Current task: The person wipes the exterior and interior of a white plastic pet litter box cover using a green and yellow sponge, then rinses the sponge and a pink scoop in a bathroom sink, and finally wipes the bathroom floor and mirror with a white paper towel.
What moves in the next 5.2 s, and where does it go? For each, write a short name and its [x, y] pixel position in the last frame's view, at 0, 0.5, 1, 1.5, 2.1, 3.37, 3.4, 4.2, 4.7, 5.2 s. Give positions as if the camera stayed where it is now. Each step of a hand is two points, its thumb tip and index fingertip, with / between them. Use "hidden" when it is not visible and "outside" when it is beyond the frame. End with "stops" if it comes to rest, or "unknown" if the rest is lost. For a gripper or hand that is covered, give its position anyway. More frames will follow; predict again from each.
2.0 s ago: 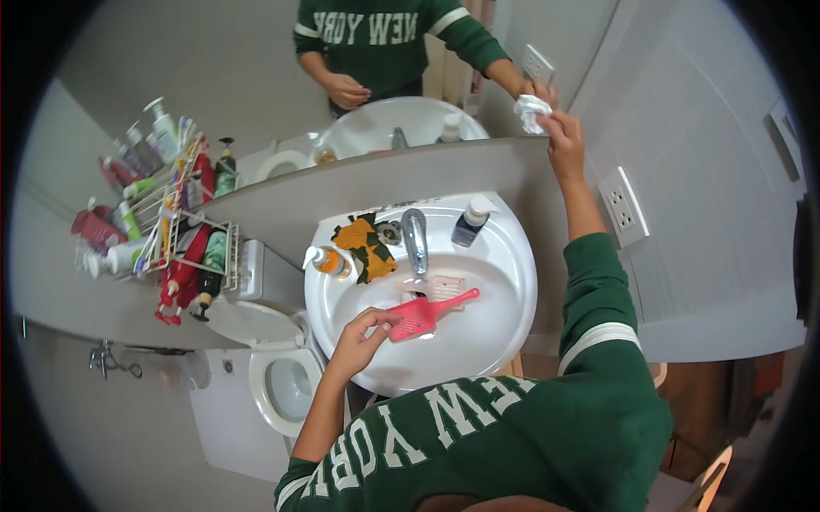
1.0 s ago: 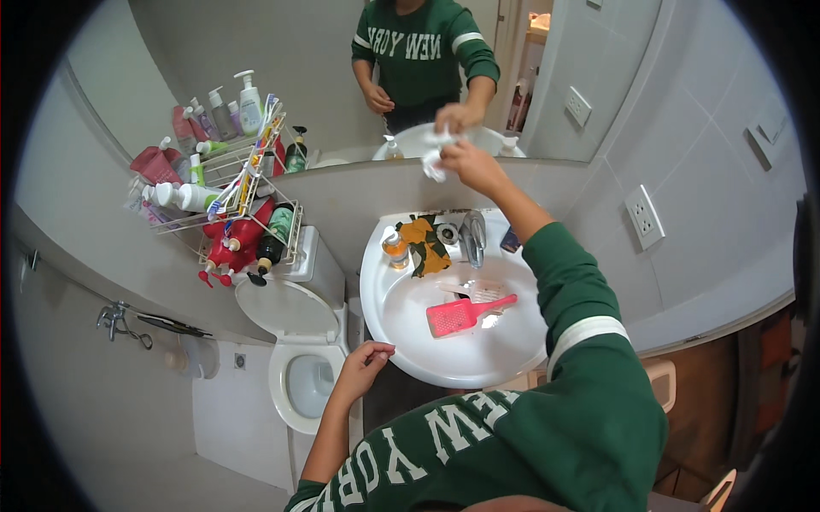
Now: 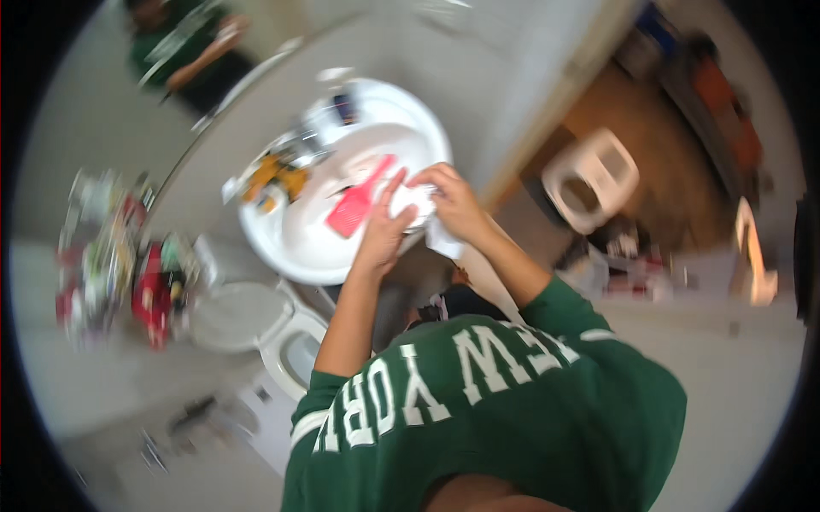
white paper towel: [418, 205] [560, 214] hidden hidden hidden hidden hidden hidden hidden hidden
white toilet lid: [237, 316] [237, 316] [237, 316] [237, 316] [237, 316] [274, 355] [280, 362] [316, 359] stops
left hand: [413, 209]/[408, 179] [570, 201]/[563, 183] [584, 196]/[585, 194] [597, 197]/[598, 193] [321, 301]/[316, 297] [284, 353]/[271, 350] [301, 364]/[287, 363] [376, 373]/[361, 383] [447, 316]/[445, 320] [409, 309]/[403, 307]
right hand: [428, 199]/[414, 192] [594, 220]/[604, 217] [675, 177]/[675, 171] [594, 140]/[595, 140] [429, 104]/[428, 95] [290, 192]/[287, 175] [291, 193]/[288, 177] [415, 294]/[414, 292] [429, 238]/[428, 236] [387, 190]/[377, 175]

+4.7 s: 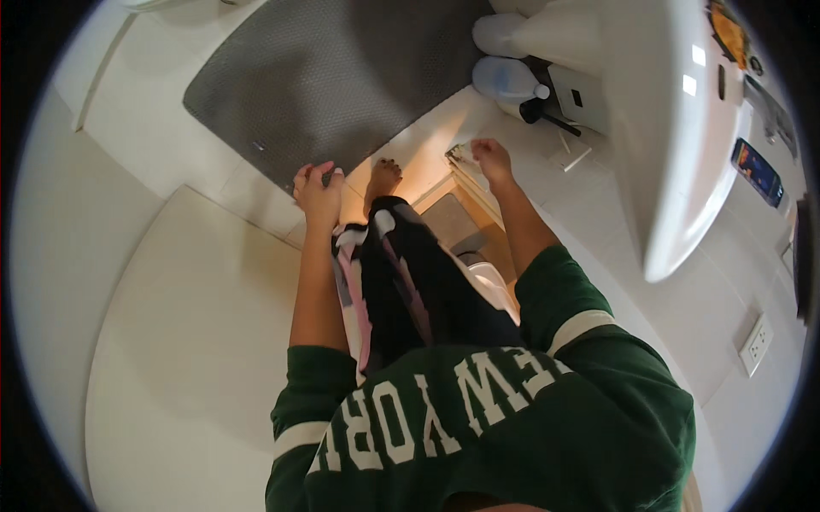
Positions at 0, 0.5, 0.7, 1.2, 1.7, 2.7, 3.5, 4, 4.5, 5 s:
pale blue plastic jug: [505, 79] [517, 76] [501, 83] [465, 165] [493, 247] [499, 241] [505, 226] [512, 227] stops
white plastic jug: [501, 35] [501, 35] [501, 35] [501, 35] [501, 35] [501, 35] [497, 53] [504, 35] [463, 168] [496, 267]
left hand: [346, 172]/[335, 165] [356, 96]/[360, 85] [390, 90]/[395, 79] [419, 138]/[424, 128] [521, 199]/[518, 190] [492, 206]/[484, 200] [501, 95]/[503, 84] [515, 49]/[510, 42] [479, 155]/[475, 151] [495, 248]/[492, 243]
right hand: [479, 141]/[479, 139] [545, 89]/[567, 84] [528, 98]/[545, 94] [497, 194]/[510, 186] [492, 269]/[504, 257] [498, 255]/[508, 251] [515, 242]/[530, 244] [408, 227]/[410, 223] [401, 222]/[398, 219] [387, 254]/[385, 250]

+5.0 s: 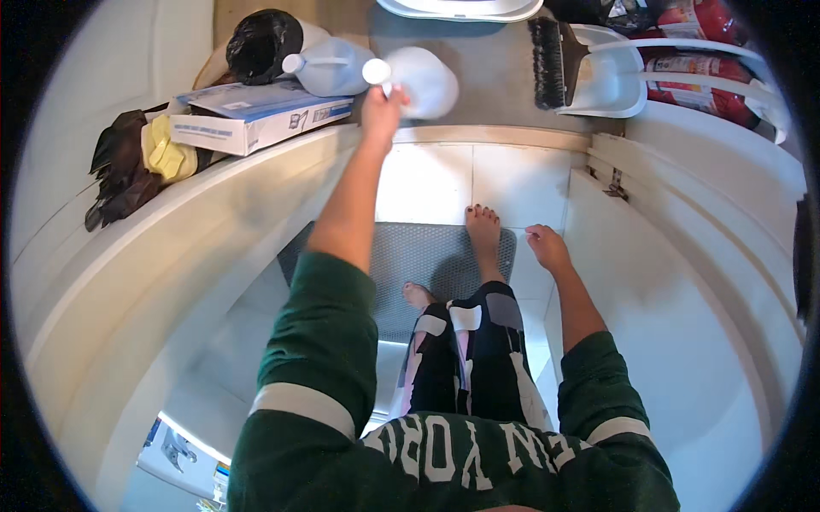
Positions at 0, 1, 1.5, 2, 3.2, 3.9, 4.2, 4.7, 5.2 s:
white plastic jug: [418, 83] [352, 42] stops
gray honeycomb floor mat: [413, 266] [413, 266] [413, 266] [413, 266] [394, 286] [459, 395] [490, 427] [504, 418] [498, 457]
left hand: [399, 89]/[400, 96] [334, 407]/[336, 392] [484, 392]/[486, 380] [473, 276]/[472, 266] [420, 321]/[410, 331] [507, 446]/[507, 446] [527, 460]/[532, 458] [541, 442]/[548, 440] [540, 477]/[546, 475]
right hand: [528, 236]/[527, 230] [333, 383]/[329, 371] [396, 334]/[394, 321] [370, 216]/[365, 201] [335, 294]/[315, 307] [382, 397]/[383, 416] [439, 461]/[435, 465] [452, 461]/[451, 463] [448, 477]/[446, 479]

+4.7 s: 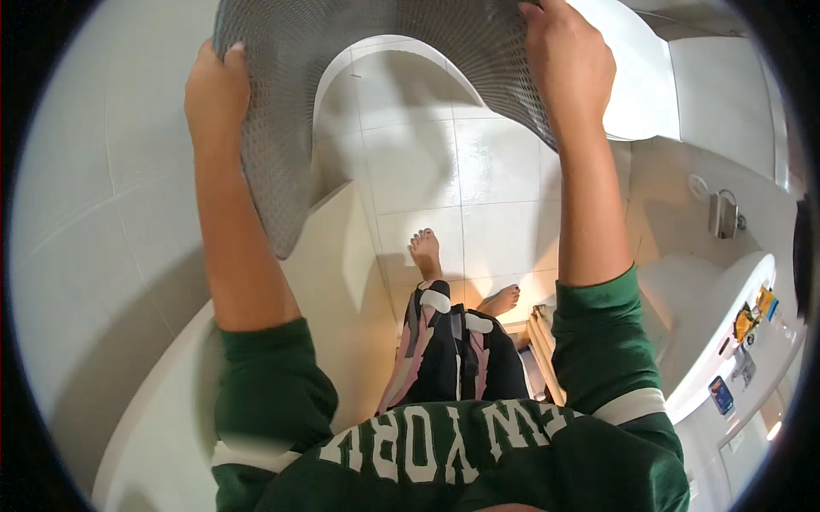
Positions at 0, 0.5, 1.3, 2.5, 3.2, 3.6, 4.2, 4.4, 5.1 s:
white paper towel: [312, 423] [312, 423] [312, 423] [312, 423] [312, 423] [312, 423] [312, 423] [310, 424] [474, 469]
gray honeycomb floor mat: [372, 19] outside [590, 401] [554, 499] [572, 430] [557, 459] stops
left hand: [274, 56]/[259, 54] [228, 87]/[211, 75] outside outside [583, 445]/[602, 445] [562, 466]/[562, 468] [542, 481]/[542, 481] [544, 478]/[545, 478] outside/[492, 509]
right hand: [524, 22]/[520, 0] [572, 111]/[578, 85] [545, 488]/[557, 486] outside [422, 458]/[418, 452] [434, 473]/[430, 469] [365, 475]/[353, 470] [347, 464]/[337, 460] [466, 508]/[466, 505]

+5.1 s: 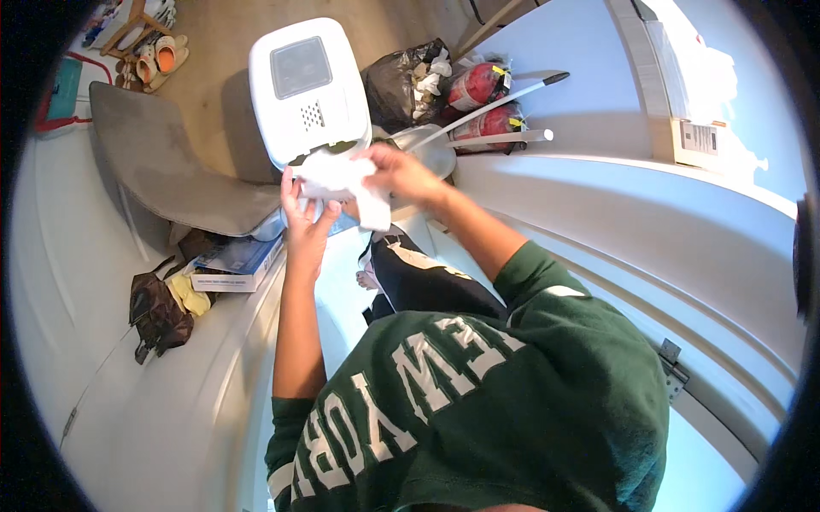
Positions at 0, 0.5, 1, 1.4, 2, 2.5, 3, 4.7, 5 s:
white paper towel: [341, 179] [338, 229] [352, 198] [345, 196] [327, 227] [321, 391] [329, 351] hidden [384, 280]
crumpled white paper towel: [432, 74] [432, 74] [443, 75] [443, 71] [381, 163] [320, 408] [333, 361] hidden [387, 287]
left hand: [332, 203]/[300, 175] [333, 219]/[313, 198] [350, 182]/[335, 175] [343, 180]/[329, 170] [337, 240]/[307, 215] [329, 399]/[307, 410] [381, 372]/[379, 368] [469, 349]/[470, 344] [454, 349]/[450, 346]
right hand: [366, 180]/[357, 161] [438, 101]/[441, 92] [439, 82]/[441, 77] [449, 80]/[451, 75] [398, 158]/[390, 151] [333, 414]/[302, 404] [336, 365]/[325, 364] [405, 289]/[410, 294] [390, 284]/[391, 288]

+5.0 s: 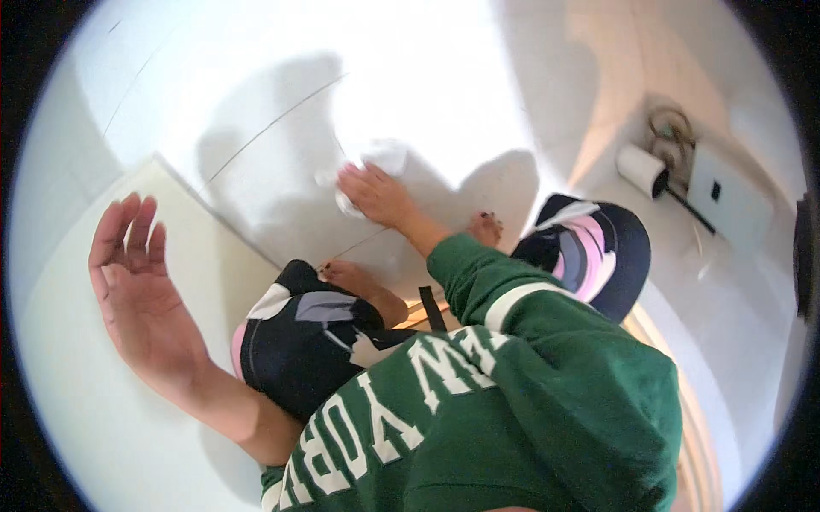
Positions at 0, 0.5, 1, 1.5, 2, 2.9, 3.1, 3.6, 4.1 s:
white paper towel: [369, 166] [366, 160] [568, 108] [592, 130] [355, 135] [308, 138] [483, 47] [394, 64] [381, 150]
crumpled white paper towel: [369, 166] [366, 160] [568, 108] [592, 130] [355, 135] [308, 138] [483, 47] [394, 64] [381, 150]
left hand: [102, 268]/[115, 206] [138, 230]/[158, 174] [179, 210]/[191, 176] [197, 199]/[206, 177] [213, 162]/[226, 139] [198, 194]/[214, 159] [168, 217]/[180, 181] [181, 209]/[192, 184] [203, 174]/[214, 147]
right hand: [362, 177]/[355, 163] [382, 166]/[383, 144] [540, 85]/[553, 85] [582, 114]/[587, 123] [359, 144]/[361, 118] [332, 155]/[320, 130] [464, 69]/[471, 52] [381, 80]/[377, 53] [386, 160]/[382, 136]

